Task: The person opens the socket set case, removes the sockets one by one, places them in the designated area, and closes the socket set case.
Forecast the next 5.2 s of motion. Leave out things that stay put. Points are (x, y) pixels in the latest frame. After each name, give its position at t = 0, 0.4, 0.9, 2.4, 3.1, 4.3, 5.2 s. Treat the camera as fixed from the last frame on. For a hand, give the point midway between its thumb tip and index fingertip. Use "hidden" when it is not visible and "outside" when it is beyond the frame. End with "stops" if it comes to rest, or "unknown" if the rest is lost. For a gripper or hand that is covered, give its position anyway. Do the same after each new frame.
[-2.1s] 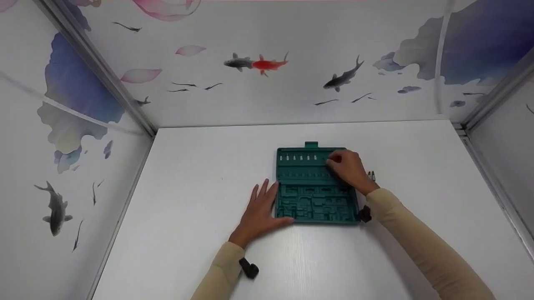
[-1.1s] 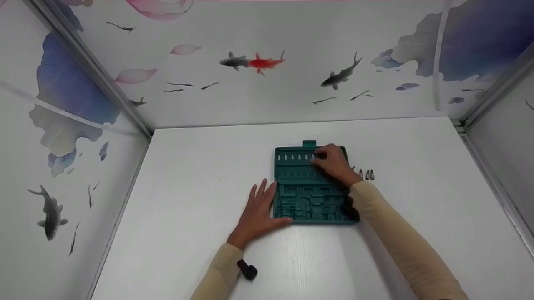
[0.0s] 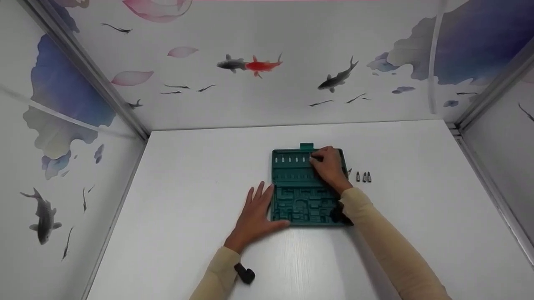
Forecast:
small silver bit socket: (311, 158) (311, 158) (315, 152) (374, 176) (374, 176) hidden (373, 177)
right hand: (315, 158) (314, 158) (318, 154) (377, 176) (376, 177) (363, 169) (318, 166)

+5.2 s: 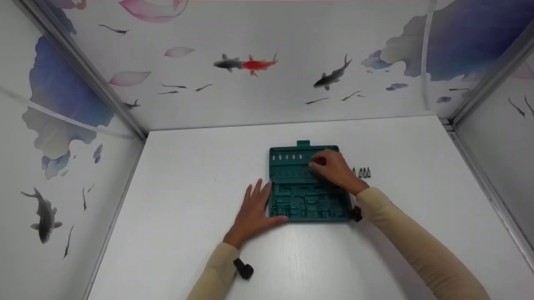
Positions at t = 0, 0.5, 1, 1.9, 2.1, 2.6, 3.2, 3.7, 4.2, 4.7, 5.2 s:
small silver bit socket: (300, 157) (300, 157) (300, 156) (301, 154) (301, 154) (323, 149) (362, 159) (375, 170) stops
right hand: (314, 162) (304, 159) (305, 156) (305, 156) (305, 154) (326, 151) (363, 160) (377, 172) (376, 174) (375, 173) (373, 163)

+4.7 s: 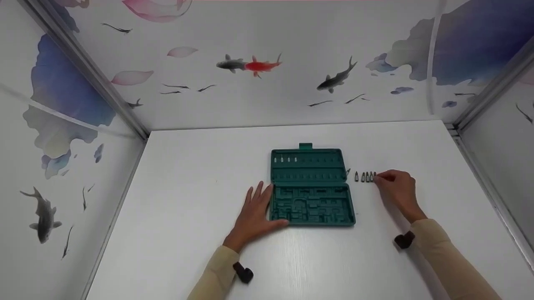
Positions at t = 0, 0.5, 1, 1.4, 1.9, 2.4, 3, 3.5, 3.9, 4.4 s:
small silver bit socket: (295, 159) (295, 159) (295, 159) (295, 159) (295, 159) (295, 159) (296, 158) (296, 156) (300, 147) (318, 152)
right hand: (378, 178) (377, 168) (343, 166) (324, 166) (308, 162) (298, 160) (298, 160) (300, 159) (302, 152) (321, 153)

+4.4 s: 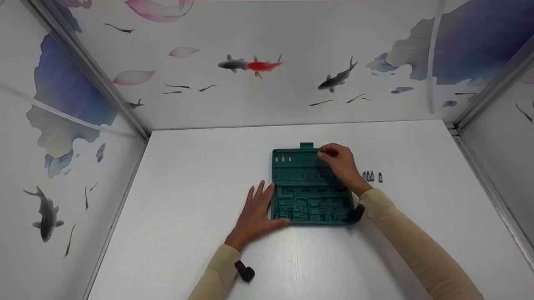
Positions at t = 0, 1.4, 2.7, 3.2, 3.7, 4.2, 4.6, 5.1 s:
small silver bit socket: (319, 151) (381, 175) stops
right hand: (322, 153) (383, 177) (385, 179) (376, 168) (338, 170) (316, 168) (303, 163) (295, 159)

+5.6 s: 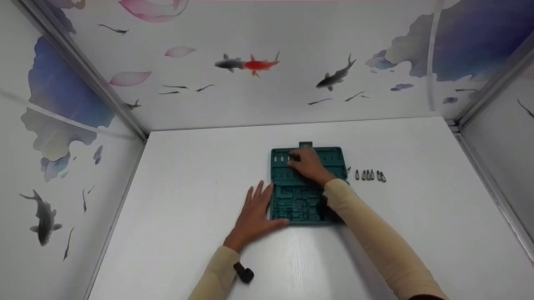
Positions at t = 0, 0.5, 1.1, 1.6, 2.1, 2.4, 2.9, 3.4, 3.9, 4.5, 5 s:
small silver bit socket: (290, 158) (290, 158) (289, 155) (302, 153) (332, 159) (351, 165) (378, 172) (390, 176) stops
right hand: (293, 158) (294, 158) (294, 156) (306, 155) (335, 159) (353, 165) (380, 173) (392, 177) (391, 178) (389, 178) (378, 171)

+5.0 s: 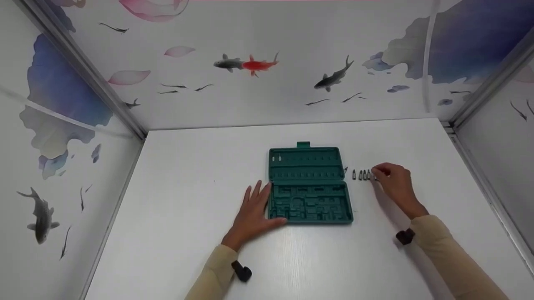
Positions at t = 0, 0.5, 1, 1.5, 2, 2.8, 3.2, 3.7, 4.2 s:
small silver bit socket: (280, 158) (280, 158) (280, 158) (280, 158) (280, 158) (280, 158) (280, 158) (282, 152) (301, 150)
right hand: (375, 171) (344, 168) (322, 169) (304, 164) (289, 160) (284, 158) (283, 158) (286, 154) (304, 152)

